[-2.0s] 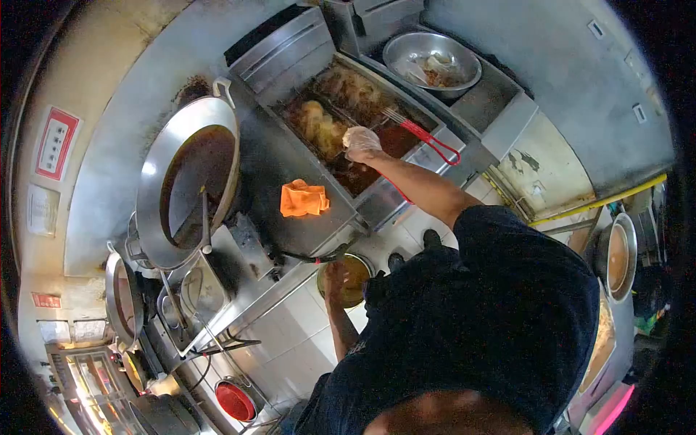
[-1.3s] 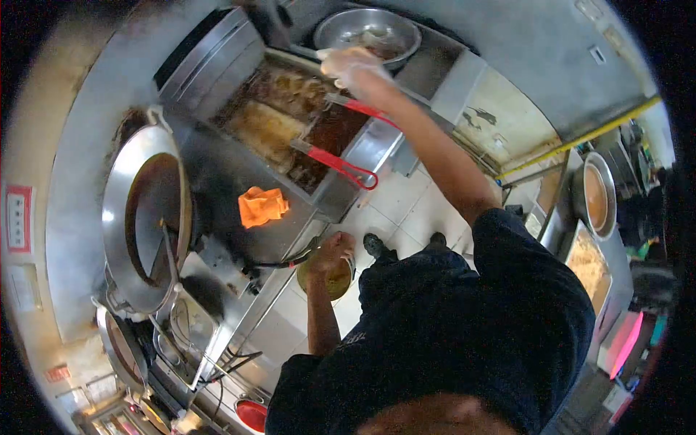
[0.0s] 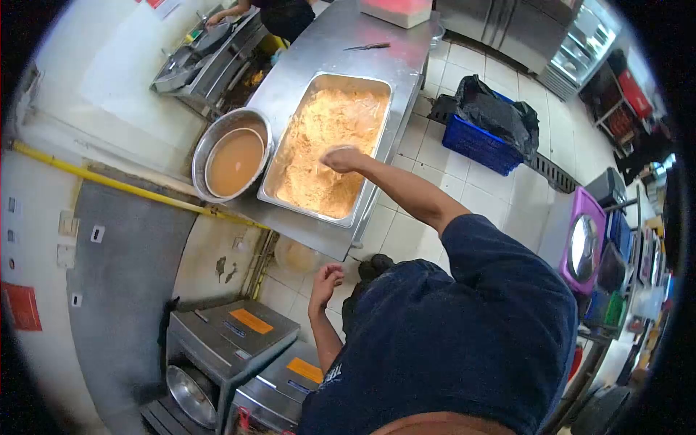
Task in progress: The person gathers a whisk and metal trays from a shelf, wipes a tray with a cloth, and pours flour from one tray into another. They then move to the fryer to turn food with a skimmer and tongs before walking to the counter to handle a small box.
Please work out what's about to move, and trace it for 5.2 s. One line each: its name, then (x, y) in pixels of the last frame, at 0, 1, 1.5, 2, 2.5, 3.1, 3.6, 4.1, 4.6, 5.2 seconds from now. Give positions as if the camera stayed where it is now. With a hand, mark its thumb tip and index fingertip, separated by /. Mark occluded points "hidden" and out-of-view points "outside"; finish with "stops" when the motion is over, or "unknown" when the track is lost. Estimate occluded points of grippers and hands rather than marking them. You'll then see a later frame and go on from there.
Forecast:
left hand: (337, 273)/(338, 268) (429, 211)/(426, 212) (525, 143)/(523, 142) (560, 126)/(559, 125) (583, 114)/(583, 117) (611, 116)/(609, 115) (576, 58)/(575, 58) (523, 22)/(523, 24) (471, 7)/(473, 10) outside
right hand: (324, 162)/(329, 163) (482, 236)/(482, 234) (513, 240)/(510, 240) (559, 185)/(556, 185) (555, 222)/(553, 219) (607, 158)/(606, 160) (581, 92)/(581, 93) (544, 64)/(543, 65) (466, 2)/(467, 3) (454, 12)/(455, 13)

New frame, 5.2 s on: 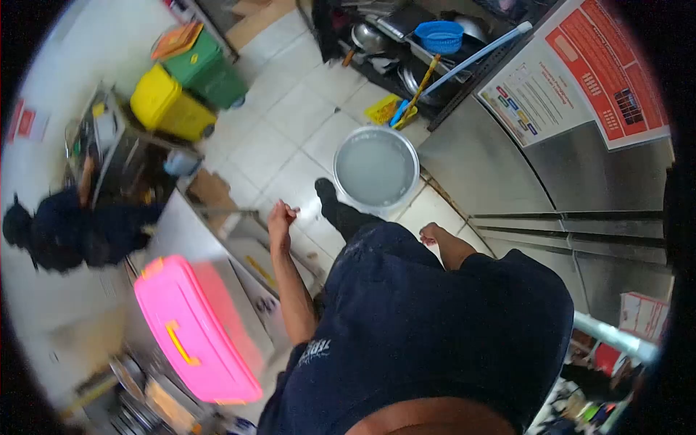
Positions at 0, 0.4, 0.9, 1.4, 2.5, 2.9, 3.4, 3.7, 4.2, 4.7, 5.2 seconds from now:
blue plastic colander: (439, 37) (439, 37) (439, 37) (439, 37) (435, 32) (426, 12) outside outside outside outside outside
small shallow metal tray: hidden (452, 51) (452, 51) (452, 51) (414, 44) (429, 40) (433, 28) (419, 7) (408, 15) (409, 10) (392, 45)
left hand: (279, 200)/(290, 209) (245, 122)/(247, 124) (267, 50)/(269, 53) (314, 7)/(315, 9) (405, 14)/(404, 22) (410, 16)/(411, 19) outside outside outside outside (345, 13)/(347, 14)
right hand: (420, 232)/(420, 237) (338, 122)/(343, 124) (344, 69)/(344, 73) (424, 31)/(420, 35) (438, 38)/(444, 44) (431, 28)/(442, 35) (427, 23)/(437, 28) (419, 4)/(425, 0) (388, 13)/(394, 12) (394, 9)/(400, 9) (401, 45)/(395, 47)

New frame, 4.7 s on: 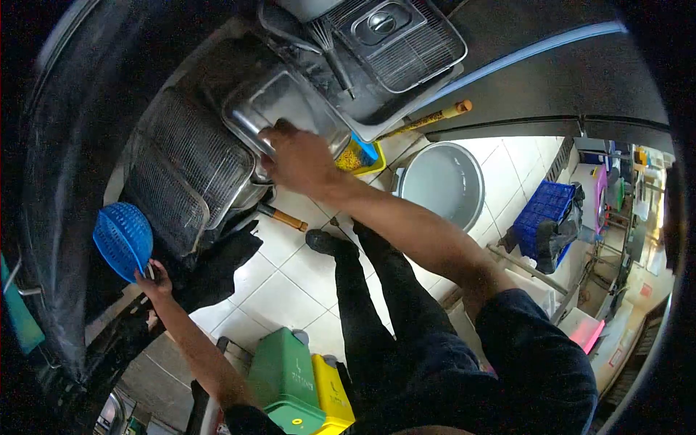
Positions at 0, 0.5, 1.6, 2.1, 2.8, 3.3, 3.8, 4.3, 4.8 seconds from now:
blue plastic colander: (124, 239) (124, 253) stops
small shallow metal tray: (285, 112) (330, 161) (254, 245) (254, 245) (305, 261) (359, 266) (286, 120) (251, 137) (242, 152)
left hand: (136, 266)/(143, 260) (248, 266)/(251, 263) (322, 317)/(322, 316) (323, 332)/(316, 331) (310, 339)/(308, 340) (331, 310)/(326, 307) (241, 225)/(260, 203) (242, 180)/(255, 161) (284, 162)/(268, 169)
right hand: (274, 157)/(271, 137) (343, 145)/(322, 150) (412, 250)/(408, 251) (336, 255)/(335, 251) (308, 275)/(304, 272) (369, 289)/(369, 280) (330, 88)/(326, 94) (270, 89)/(278, 80) (342, 4)/(344, 13)

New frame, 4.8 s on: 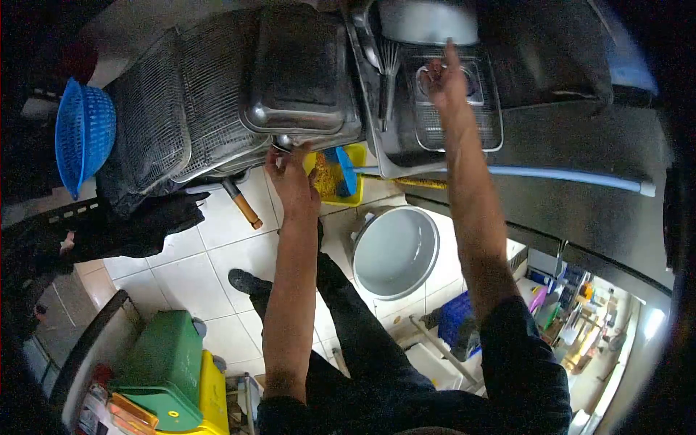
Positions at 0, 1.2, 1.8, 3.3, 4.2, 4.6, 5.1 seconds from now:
gray pot with black interior: (428, 22) (171, 87) stops
rectangular wire basket: (462, 100) (462, 100) (462, 100) (443, 97) (470, 124) (450, 198) (445, 305)
small steel lid: (465, 82) (465, 82) (465, 82) (441, 88) (482, 55) (446, 142) (440, 280)
metal whisk: (388, 78) (388, 78) (388, 78) hidden hidden (414, 71) (385, 182)
medium steel tray: (400, 125) (400, 125) (400, 125) (400, 125) (393, 91) (347, 140) (330, 200)
left hand: (301, 152)/(276, 149) (210, 225)/(200, 220) (235, 208)/(226, 201) (418, 48)/(392, 26) (380, 85)/(371, 88) (308, 216)/(297, 202) (281, 289)/(279, 272)
right hand: (441, 48)/(433, 56) (218, 117)/(205, 102) (294, 107)/(297, 82) (474, 121)/(477, 114) (521, 132)/(513, 126) (507, 217)/(502, 207) (513, 292)/(510, 280)

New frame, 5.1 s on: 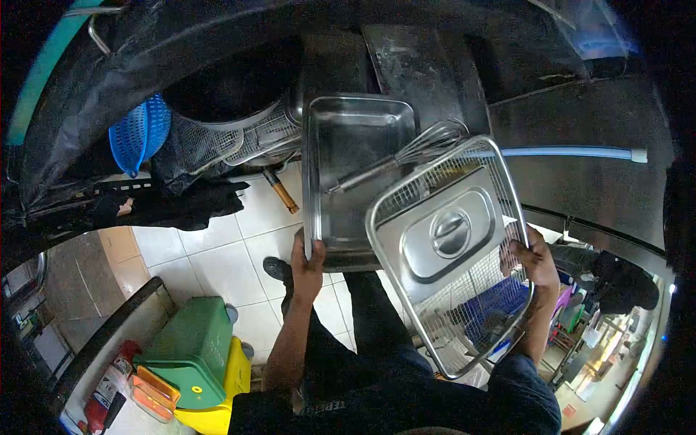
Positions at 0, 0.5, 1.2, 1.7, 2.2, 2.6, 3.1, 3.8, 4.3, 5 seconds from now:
rectangular wire basket: (451, 256) (464, 211) (293, 87) (284, 84) (309, 89) (402, 84) (336, 82) (311, 76) (283, 83) hidden
small steel lid: (446, 234) (457, 160) hidden hidden hidden hidden (324, 33) (304, 32) (268, 46) hidden
metal whisk: (400, 158) (334, 175) (207, 260) (189, 246) (179, 234) (184, 234) (181, 238) (194, 250) (197, 247) (266, 101)
medium steel tray: (359, 179) (326, 215) (240, 249) (222, 230) (215, 214) (220, 221) (216, 222) (228, 236) (232, 234) (313, 103)
left hand: (317, 242)/(316, 229) (276, 287)/(270, 270) (217, 330)/(215, 320) (203, 318)/(201, 307) (199, 308)/(191, 296) (202, 309)/(196, 297) (201, 308)/(195, 295) (215, 320)/(209, 308) (216, 322)/(207, 310) (251, 149)/(244, 142)
right hand: (511, 247)/(508, 237) (510, 214)/(504, 194) (329, 11)/(312, 34) outside/(325, 22) (348, 50)/(343, 50) (437, 75)/(431, 71) (377, 66)/(373, 62) (349, 66)/(351, 62) (314, 71)/(323, 67) (427, 167)/(419, 185)

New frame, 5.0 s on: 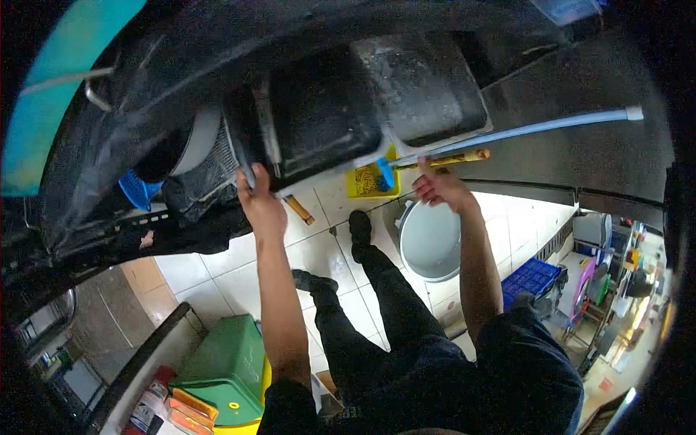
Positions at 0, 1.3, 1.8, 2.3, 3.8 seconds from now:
metal whisk: (266, 125) (258, 106) (259, 110) hidden hidden
medium steel tray: (310, 120) (285, 109) (273, 123) hidden hidden
large deep steel tray: (422, 89) (451, 85) (460, 104) (514, 257) (601, 318)
left hand: (259, 170)/(252, 164) (258, 158)/(244, 156) (268, 170)/(234, 167) (288, 285)/(276, 262) (493, 290)/(488, 292)
right hand: (425, 162)/(421, 179) (439, 129)/(432, 124) (428, 159)/(421, 152) (454, 352)/(441, 352) (579, 340)/(578, 333)

